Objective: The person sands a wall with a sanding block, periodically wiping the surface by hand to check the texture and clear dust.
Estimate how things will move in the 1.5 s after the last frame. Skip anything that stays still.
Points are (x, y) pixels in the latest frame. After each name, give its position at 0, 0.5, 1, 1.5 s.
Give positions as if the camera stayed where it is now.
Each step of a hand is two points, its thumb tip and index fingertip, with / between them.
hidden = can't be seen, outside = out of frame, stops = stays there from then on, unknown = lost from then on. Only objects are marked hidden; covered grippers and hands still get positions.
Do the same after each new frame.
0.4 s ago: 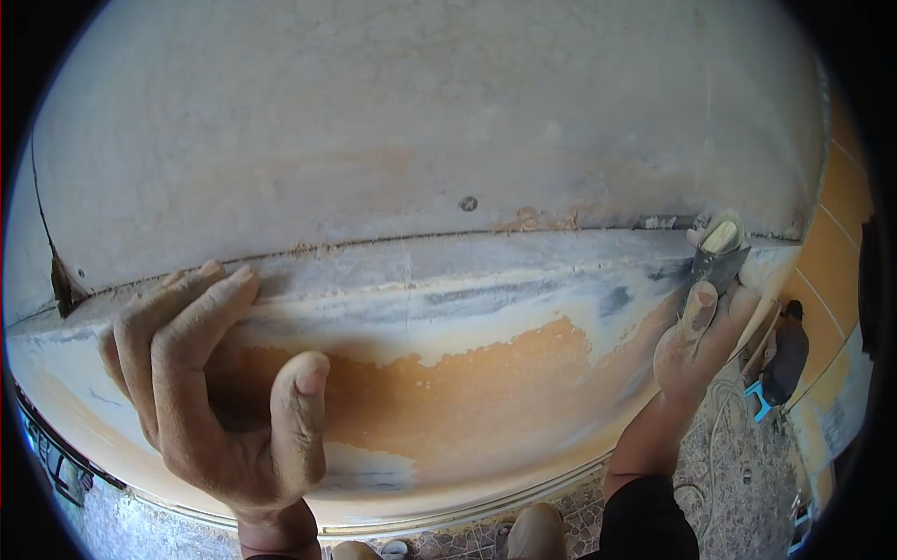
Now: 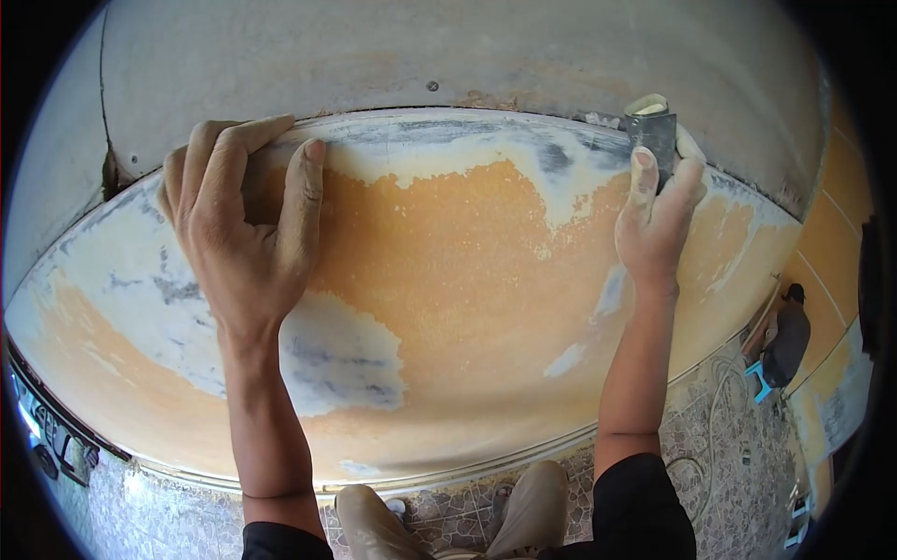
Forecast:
dark gray sanding block: (650, 136) (652, 139) (546, 193) (542, 178)
left hand: (314, 150)/(291, 130) (307, 158)/(281, 129) (301, 171)/(277, 131) (286, 168)/(273, 135)
right hand: (639, 149)/(660, 128) (636, 155)/(666, 128) (531, 215)/(580, 145) (533, 195)/(550, 135)

